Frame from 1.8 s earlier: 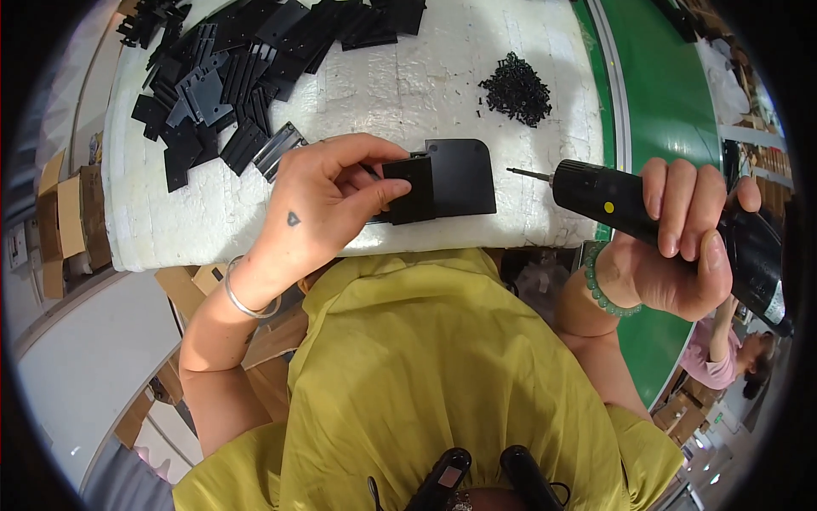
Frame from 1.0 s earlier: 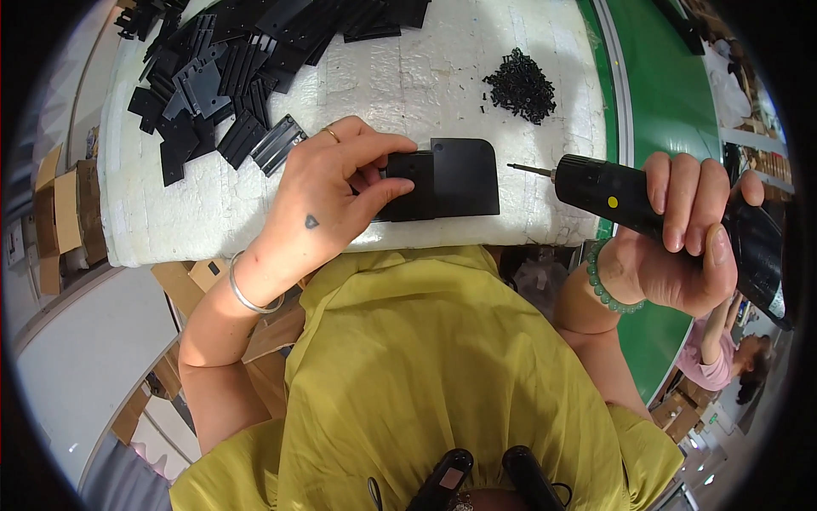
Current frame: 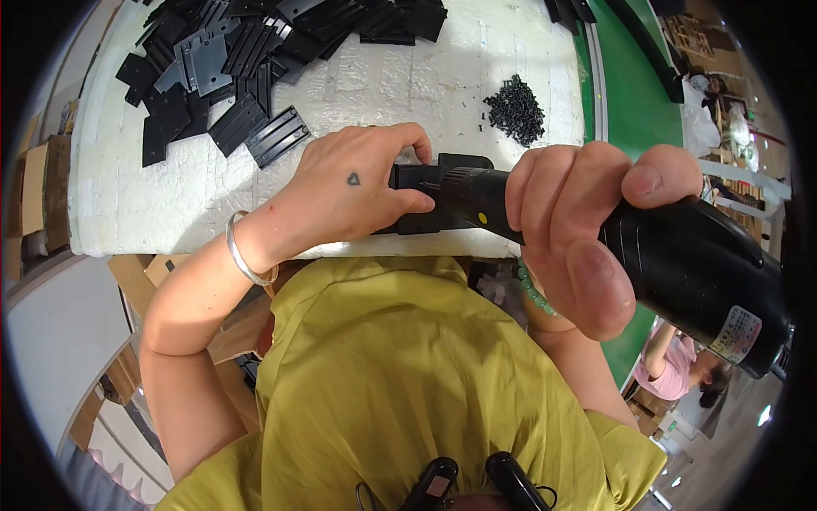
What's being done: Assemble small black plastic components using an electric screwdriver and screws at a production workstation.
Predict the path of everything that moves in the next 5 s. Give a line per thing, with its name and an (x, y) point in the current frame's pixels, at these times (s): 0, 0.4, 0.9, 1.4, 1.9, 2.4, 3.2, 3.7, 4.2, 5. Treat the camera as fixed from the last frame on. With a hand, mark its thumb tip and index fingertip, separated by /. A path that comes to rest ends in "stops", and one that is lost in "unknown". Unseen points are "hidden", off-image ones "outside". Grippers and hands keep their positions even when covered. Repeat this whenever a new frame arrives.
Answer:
black electric screwdriver: (619, 249) (593, 229) (573, 213) (650, 130) (680, 179) (700, 243) (634, 293) (580, 331) (569, 315) (584, 198)
black plastic base with rounded corners: (416, 198) (418, 201) (417, 200) (422, 195) (434, 190) (434, 190) (434, 190) (423, 187) (417, 184) (434, 215)
small black cover plate: (412, 194) (417, 195) (415, 195) (417, 195) (437, 192) (437, 192) (437, 192) (424, 188) (417, 185) hidden
left hand: (424, 198)/(416, 159) (431, 200)/(422, 164) (429, 200)/(419, 164) (414, 198)/(413, 161) (481, 145)/(482, 116) (481, 162)/(485, 150) (416, 186)/(442, 101) (418, 204)/(423, 151) (415, 197)/(413, 150) (269, 164)/(319, 192)
right hand: (573, 260)/(649, 153) (539, 247)/(611, 158) (475, 232)/(570, 167) (627, 103)/(649, 77) (681, 166)/(703, 124) (724, 298)/(759, 244) (601, 338)/(675, 282) (496, 366)/(571, 319) (474, 351)/(557, 301) (469, 261)/(504, 184)

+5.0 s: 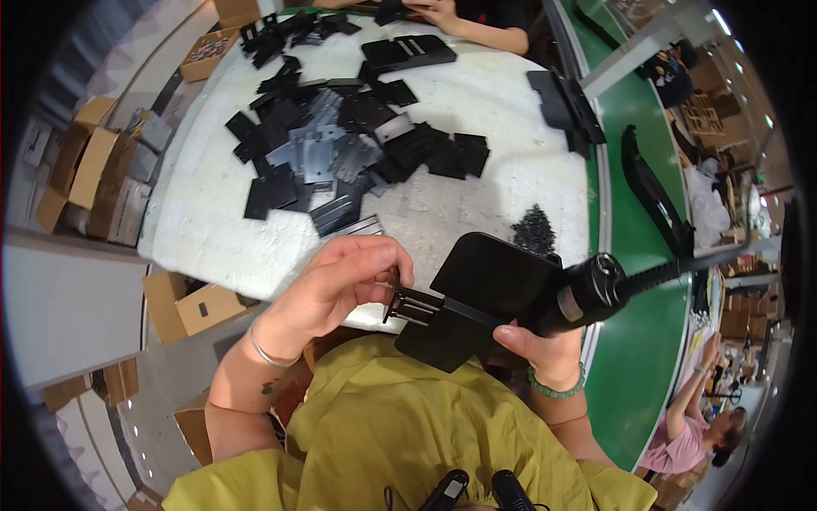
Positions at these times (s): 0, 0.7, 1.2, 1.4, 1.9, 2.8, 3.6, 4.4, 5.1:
black electric screwdriver: (572, 294) (570, 248) (575, 337) (585, 332) (623, 246) (651, 296) (621, 304) (614, 312) (594, 303)
black plastic base with rounded corners: (470, 307) (190, 213) (193, 207) stops
black plastic base with rounded corners: (408, 52) (408, 52) (413, 54) (414, 47) (459, 285) (457, 286) stops
small black cover plate: (359, 230) (359, 230) (359, 230) (359, 230) (359, 230) (359, 230) (384, 220) (455, 288) (451, 288)
left hand: (386, 251)/(407, 275) (157, 207)/(145, 194) (405, 81)/(398, 39) (402, 69)/(398, 31) (420, 313)/(452, 259) (515, 267)/(517, 254) (376, 233)/(394, 217) (450, 283)/(475, 269) (446, 286)/(450, 248)
right hand: (491, 337)/(520, 286) (532, 256)/(540, 216) (514, 322)/(555, 285) (527, 325)/(565, 282) (597, 225)/(614, 204) (652, 315)/(690, 274) (632, 319)/(675, 272) (635, 320)/(661, 283) (604, 323)/(642, 260)

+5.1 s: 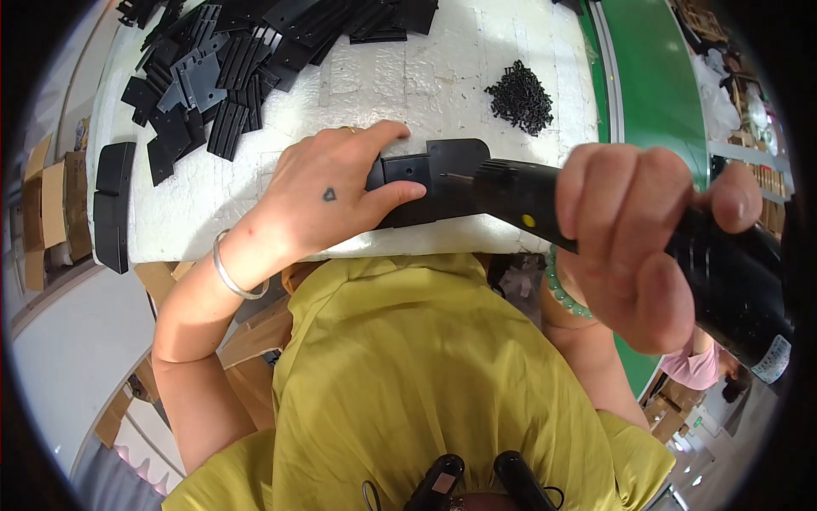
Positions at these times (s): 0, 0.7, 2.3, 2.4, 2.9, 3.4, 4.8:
black electric screwdriver: (645, 240) (560, 226) (716, 171) (723, 181) (730, 236) (638, 281) (666, 199)
black plastic base with rounded corners: (408, 187) (411, 192) (425, 182) (425, 182) (425, 182) (425, 182) (390, 69)
small black cover plate: (407, 189) (414, 190) (421, 183) (421, 183) (421, 183) (421, 183) (372, 98)
left hand: (402, 187)/(400, 135) (426, 186)/(413, 157) (507, 116)/(512, 97) (516, 117)/(516, 101) (519, 149)/(510, 131) (417, 170)/(415, 94) (391, 125)/(370, 70)
right hand: (660, 282)/(748, 166) (428, 204)/(528, 111) (715, 155)/(740, 112) (733, 176)/(761, 135) unknown

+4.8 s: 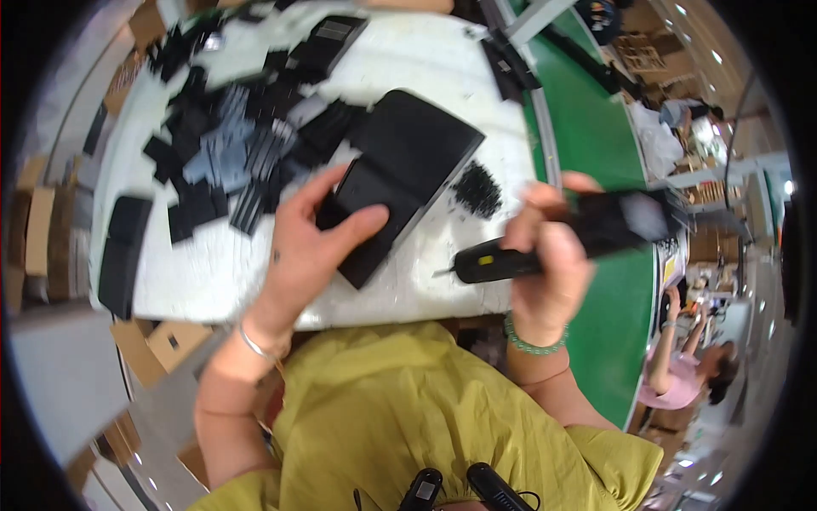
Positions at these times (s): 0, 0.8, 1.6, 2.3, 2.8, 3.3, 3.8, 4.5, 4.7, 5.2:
black electric screwdriver: (568, 236) (501, 201) (477, 212) (535, 224) (595, 238) (575, 194) (623, 239) (598, 254) (595, 248) (588, 248)
black plastic base with rounded corners: (389, 179) (444, 206) (97, 340) hidden hidden hidden hidden hidden hidden hidden
small black cover plate: (377, 198) hidden (96, 339) hidden hidden hidden hidden hidden hidden hidden
black plastic base with rounded corners: (327, 45) (327, 45) (327, 45) (327, 45) (330, 32) (399, 267) (405, 261) stops
small black cover plate: hidden hidden hidden hidden hidden hidden hidden (316, 105) (324, 109) (399, 230)
left hand: (387, 217)/(368, 175) (282, 290)/(279, 235) (120, 373)/(122, 376) (172, 201)/(169, 191) (329, 53)/(312, 16) (372, 301)/(393, 235) (464, 233)/(471, 223) (435, 249)/(447, 207) (344, 148)/(339, 110) (374, 231)/(384, 202)
right hand: (544, 241)/(558, 182) (447, 256)/(440, 201) (468, 199)/(455, 159) (515, 230)/(508, 187) (584, 232)/(581, 195) (553, 179)/(564, 154) (628, 233)/(645, 183) (613, 283)/(641, 236) (595, 253)/(617, 205) (598, 247)/(616, 187)

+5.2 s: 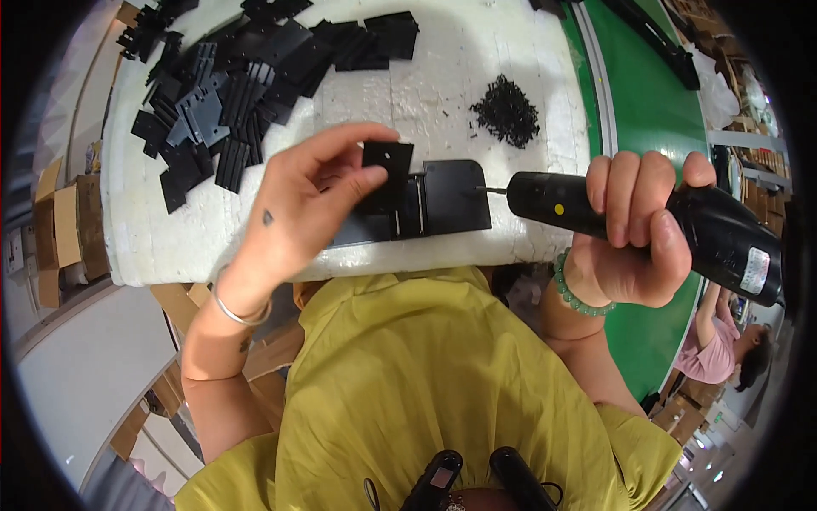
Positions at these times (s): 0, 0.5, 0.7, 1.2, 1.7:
black electric screwdriver: (651, 224) (631, 233) (630, 227) (619, 239) (542, 251)
small black cover plate: (384, 176) (406, 214) (404, 209) (405, 212) (393, 221)
left hand: (369, 174)/(380, 137) (399, 217)/(406, 185) (397, 216)/(399, 180) (414, 209)/(389, 162) (423, 213)/(411, 181)
right hand: (667, 226)/(699, 139) (659, 245)/(696, 174) (657, 238)/(694, 168) (636, 259)/(692, 169) (505, 258)/(548, 125)

